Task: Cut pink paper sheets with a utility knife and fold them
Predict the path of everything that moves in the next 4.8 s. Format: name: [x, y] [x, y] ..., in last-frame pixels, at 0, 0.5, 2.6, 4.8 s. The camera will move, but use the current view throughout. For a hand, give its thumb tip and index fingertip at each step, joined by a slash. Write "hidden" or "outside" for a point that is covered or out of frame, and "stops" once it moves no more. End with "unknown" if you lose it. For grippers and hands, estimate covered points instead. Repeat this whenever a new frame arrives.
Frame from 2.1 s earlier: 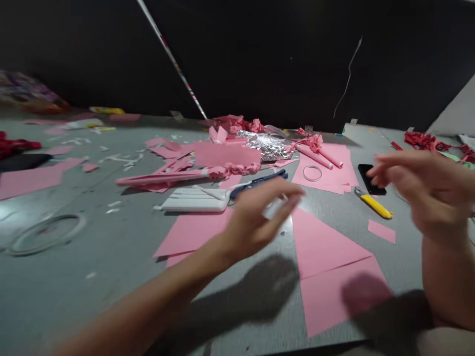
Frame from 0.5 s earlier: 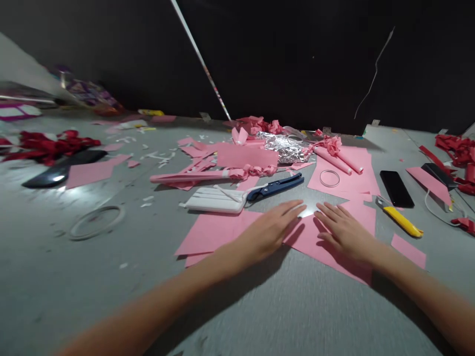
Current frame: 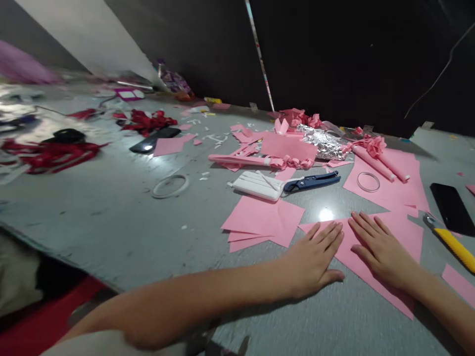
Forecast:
tapered pink paper sheet: [358, 253] [358, 253] [349, 233] [374, 228]
left hand: [348, 281]/[345, 236] [342, 268]/[344, 234] [328, 237]/[335, 228] unknown
right hand: [353, 247]/[347, 220] [352, 245]/[348, 218] [369, 220]/[362, 211] [426, 222]/[423, 222]

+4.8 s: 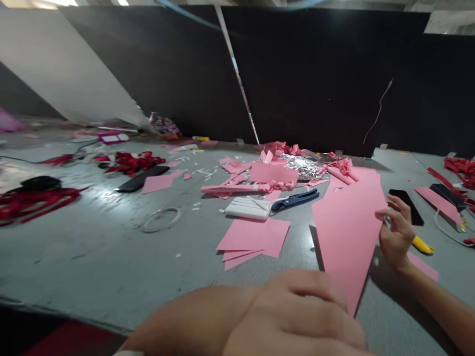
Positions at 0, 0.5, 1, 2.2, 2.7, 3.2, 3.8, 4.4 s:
tapered pink paper sheet: [347, 229] [343, 241] [346, 239] [322, 238] [315, 250] [313, 243] [312, 251] [314, 262]
right hand: [377, 215]/[374, 215] [370, 218]/[365, 217] [372, 217]/[368, 217] [351, 218]/[349, 219] [350, 225]/[347, 223] [358, 214]/[343, 211] [343, 238]/[341, 235] [338, 246]/[333, 237]

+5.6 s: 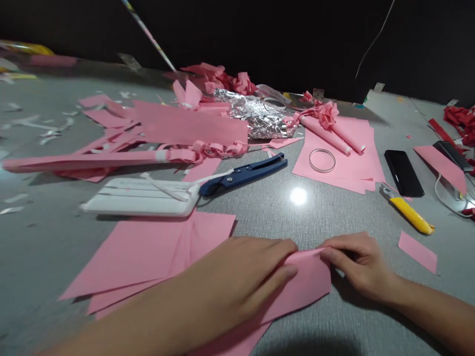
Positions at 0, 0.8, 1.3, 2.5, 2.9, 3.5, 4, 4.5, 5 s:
tapered pink paper sheet: [297, 289] [296, 291] [296, 294] [292, 312] [293, 307] [288, 311] [280, 313] [281, 314] [285, 312]
left hand: [300, 269]/[293, 277] [300, 269]/[294, 283] [304, 270]/[302, 278] [309, 267]/[300, 282] [306, 269]/[300, 281] [301, 272]/[297, 285] [297, 266]/[290, 286] [297, 268]/[293, 282] [300, 270]/[295, 284]
right hand: [320, 252]/[313, 267] [318, 265]/[309, 270] [317, 267]/[307, 272] [315, 269]/[307, 277] [316, 268]/[307, 275] [318, 267]/[308, 274] [316, 264]/[310, 277] [311, 267]/[308, 280] [311, 266]/[306, 280]

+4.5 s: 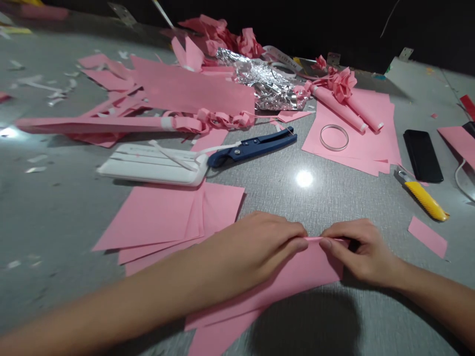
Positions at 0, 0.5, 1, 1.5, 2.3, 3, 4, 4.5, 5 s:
tapered pink paper sheet: [289, 281] [293, 280] [295, 282] [300, 290] [301, 286] [301, 292] [309, 291] stops
left hand: [305, 242]/[300, 254] [308, 244]/[302, 256] [308, 245]/[300, 257] [306, 253]/[301, 260] [301, 252]/[290, 263] [306, 252]/[299, 263] [310, 253]/[301, 263] [305, 240]/[301, 252] [307, 234]/[302, 243]
right hand: [320, 242]/[315, 254] [319, 241]/[313, 254] [318, 243]/[316, 256] [320, 250]/[323, 262] [326, 250]/[325, 261] [324, 251]/[325, 265] [320, 255]/[320, 267] [324, 251]/[325, 265] [324, 245]/[327, 259]

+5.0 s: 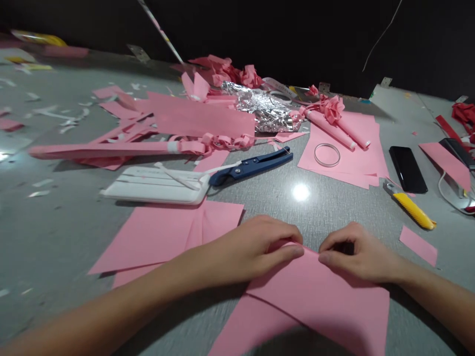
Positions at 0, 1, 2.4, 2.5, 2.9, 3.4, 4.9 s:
left hand: [303, 247]/[298, 257] [305, 236]/[297, 248] [312, 244]/[305, 260] [312, 245]/[306, 260] [314, 246]/[308, 261] [313, 246]/[311, 260] [312, 235]/[301, 255]
right hand: [320, 258]/[323, 272] [322, 253]/[323, 271] [318, 253]/[317, 267] [319, 254]/[320, 268] [314, 251]/[316, 267] [314, 254]/[319, 270] [313, 242]/[317, 257]

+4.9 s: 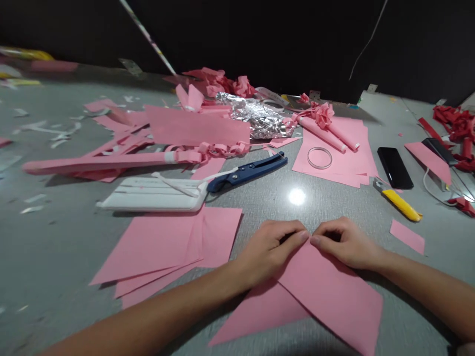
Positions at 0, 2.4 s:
tapered pink paper sheet: [310, 289] [300, 237]
left hand: [308, 232]/[299, 252] [302, 216]/[296, 231]
right hand: [310, 239]/[314, 253] [302, 234]/[312, 239]

